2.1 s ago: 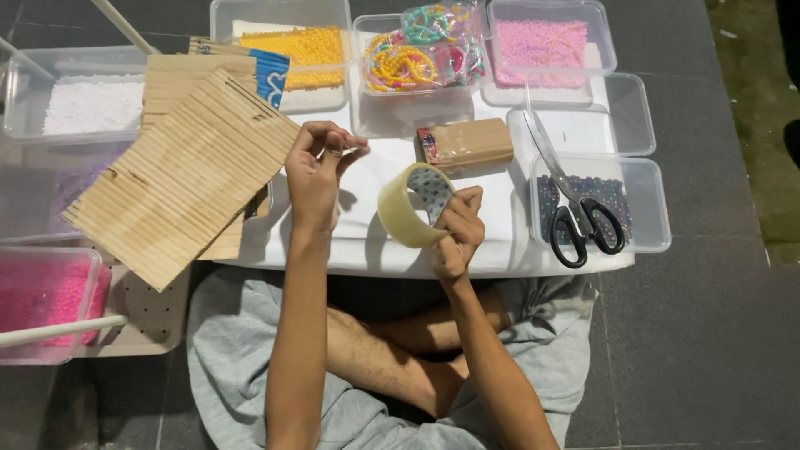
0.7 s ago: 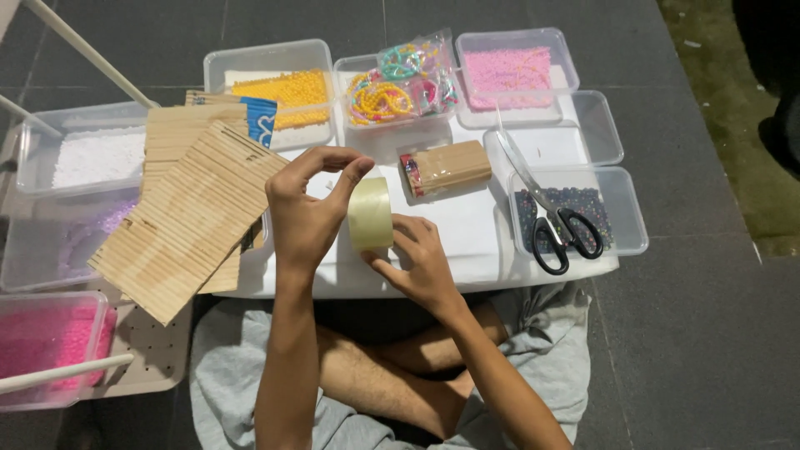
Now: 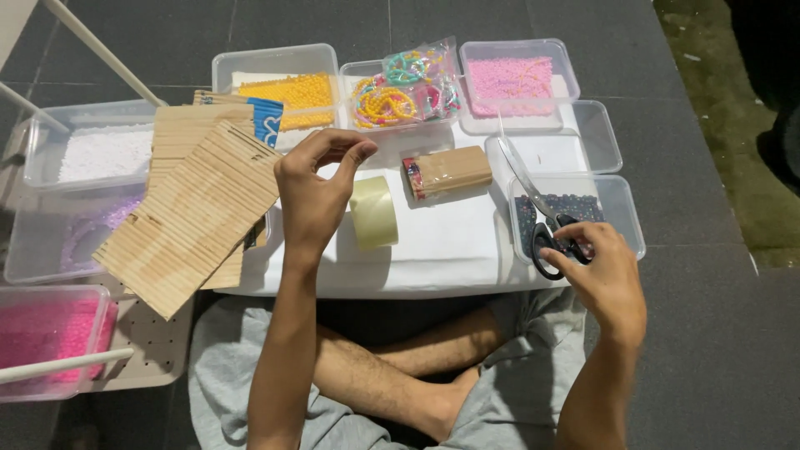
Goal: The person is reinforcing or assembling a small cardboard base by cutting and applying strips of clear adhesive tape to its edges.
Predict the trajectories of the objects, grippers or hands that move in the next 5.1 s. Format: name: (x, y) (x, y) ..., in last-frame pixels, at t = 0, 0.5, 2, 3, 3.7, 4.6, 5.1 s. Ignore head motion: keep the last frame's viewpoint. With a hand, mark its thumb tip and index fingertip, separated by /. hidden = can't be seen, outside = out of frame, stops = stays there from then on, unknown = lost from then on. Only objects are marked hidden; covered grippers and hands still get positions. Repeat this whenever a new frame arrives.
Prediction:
roll of clear adhesive tape: (374, 212) (371, 209) (374, 190) (333, 189) (327, 195) stops
black-handled scissors: (549, 217) (553, 209) (468, 174) (561, 212) (535, 216) stops
left hand: (376, 142)/(372, 141) (377, 152)/(371, 143) (339, 195)/(314, 166) (398, 229)/(360, 158) (444, 217)/(417, 219) (417, 196)/(418, 170) (418, 193)/(420, 170)
right hand: (544, 256)/(556, 240) (551, 248)/(582, 208) (476, 203)/(476, 172) (556, 245)/(571, 210) (498, 212)/(497, 192) (446, 184)/(442, 180) (433, 181)/(434, 179)

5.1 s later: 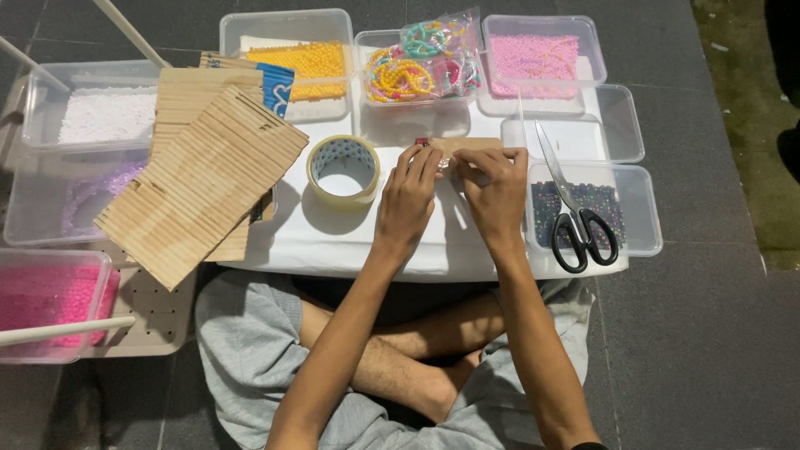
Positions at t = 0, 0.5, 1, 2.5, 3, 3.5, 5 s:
roll of clear adhesive tape: (344, 171) (344, 171) (344, 171) (346, 168) (379, 156) (393, 175) (400, 183)
left hand: (438, 173)/(441, 150) (429, 174)/(441, 151) (433, 175)/(441, 152) (388, 204)/(360, 179) (370, 163)/(364, 166) (405, 171)/(373, 138) (408, 166)/(411, 169)
right hand: (455, 162)/(456, 160) (449, 158)/(474, 137) (451, 176)/(444, 160) (468, 197)/(454, 172) (412, 214)/(412, 191) (401, 212)/(414, 219) (400, 221)/(403, 216)

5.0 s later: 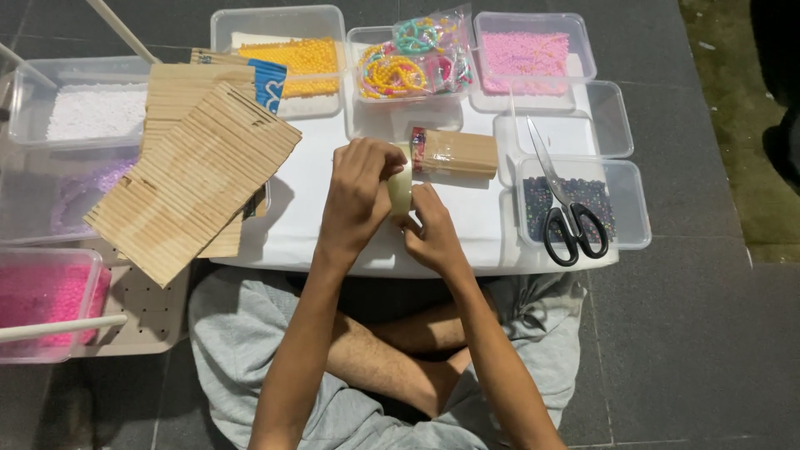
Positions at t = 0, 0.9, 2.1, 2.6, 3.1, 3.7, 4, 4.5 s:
left hand: (403, 161)/(406, 164) (406, 176)/(403, 172) (410, 174)/(420, 167) (396, 194)/(402, 186) (415, 177)/(409, 166) (398, 161)/(406, 165) (397, 134)/(399, 150) (404, 130)/(407, 119)

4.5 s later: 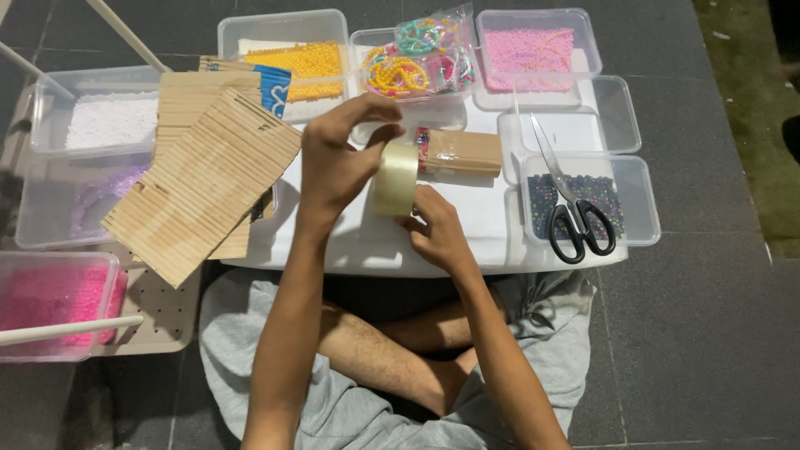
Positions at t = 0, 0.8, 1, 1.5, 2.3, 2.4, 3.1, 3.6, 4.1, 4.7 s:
black-handled scissors: (569, 199) (569, 199) (569, 199) (569, 199) (562, 198) (564, 197) (530, 186) (484, 179) (475, 184) (535, 172)
left hand: (401, 131)/(403, 121) (405, 151)/(420, 140) (412, 150)/(419, 138) (403, 144)/(406, 134) (400, 134)/(401, 127) (398, 133)/(403, 127) (400, 139)/(399, 136) (404, 144)/(403, 141) (406, 145)/(405, 142) (344, 193)/(397, 184)
right hand: (395, 215)/(395, 206) (399, 217)/(405, 214) (391, 220)/(398, 213) (390, 214)/(399, 210) (555, 239)/(575, 221) (556, 236)/(583, 211) (506, 254)/(545, 169) (487, 248)/(498, 171) (484, 227)/(487, 177) (513, 200)/(542, 158)

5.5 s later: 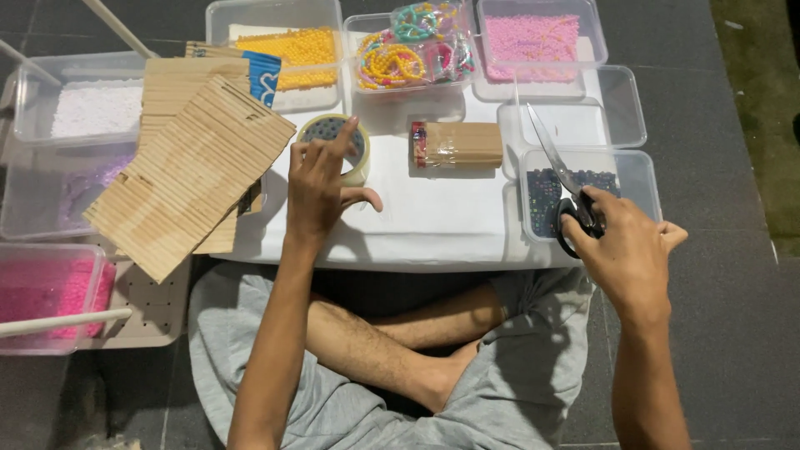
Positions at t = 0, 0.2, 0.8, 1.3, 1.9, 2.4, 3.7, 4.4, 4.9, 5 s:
roll of clear adhesive tape: (334, 149) (329, 153) (329, 153) (329, 153) (329, 153) (329, 153) (329, 153) (338, 143) (380, 161) (380, 161)
left hand: (387, 201)/(355, 120) (403, 219)/(380, 159) (447, 175)/(434, 184) (449, 182)/(433, 166) (421, 169)/(407, 139) (422, 166)/(411, 151) (435, 186)/(415, 156) (352, 165)/(338, 147) (384, 169)/(376, 145) (384, 169)/(381, 156)
right hand: (564, 222)/(590, 192) (583, 202)/(590, 185) (440, 183)/(457, 166) (457, 158)/(461, 152) (439, 148)/(440, 144) (441, 151)/(447, 148) (431, 169)/(420, 149) (386, 200)/(399, 166) (388, 197)/(385, 193) (387, 197)/(386, 193)

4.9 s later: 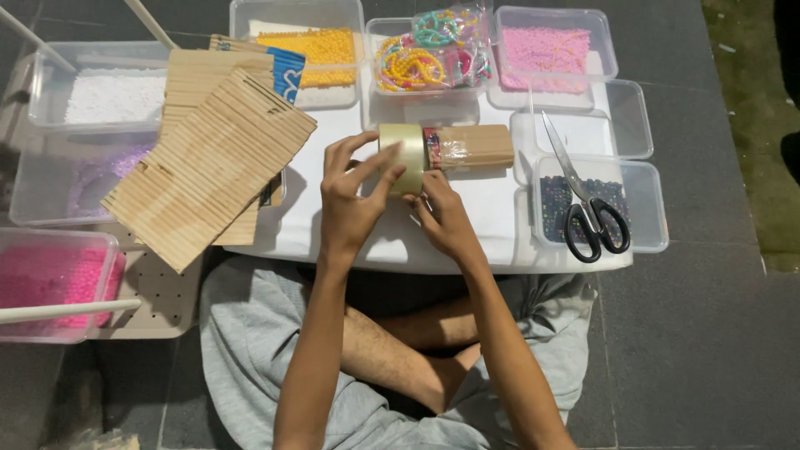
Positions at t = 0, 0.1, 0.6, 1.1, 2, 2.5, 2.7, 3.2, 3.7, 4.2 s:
black-handled scissors: (581, 196) (581, 196) (581, 196) (581, 196) (581, 196) (581, 196) (581, 196) (582, 192) (580, 195) (521, 180)
left hand: (406, 167)/(400, 143) (406, 167)/(405, 154) (402, 153)/(396, 132) (397, 124)/(395, 118) (405, 152)/(415, 129) (410, 159)/(422, 146) (412, 148)/(422, 136) (419, 132)/(412, 110) (418, 128)/(421, 120) (422, 137)/(423, 127)
right hand: (405, 195)/(402, 191) (405, 195)/(403, 191) (402, 195)/(402, 188) (399, 204)/(404, 192) (404, 210)/(399, 195) (401, 213)/(400, 194) (401, 213)/(399, 196) (581, 222)/(591, 203) (578, 227)/(620, 186) (530, 254)/(552, 172)

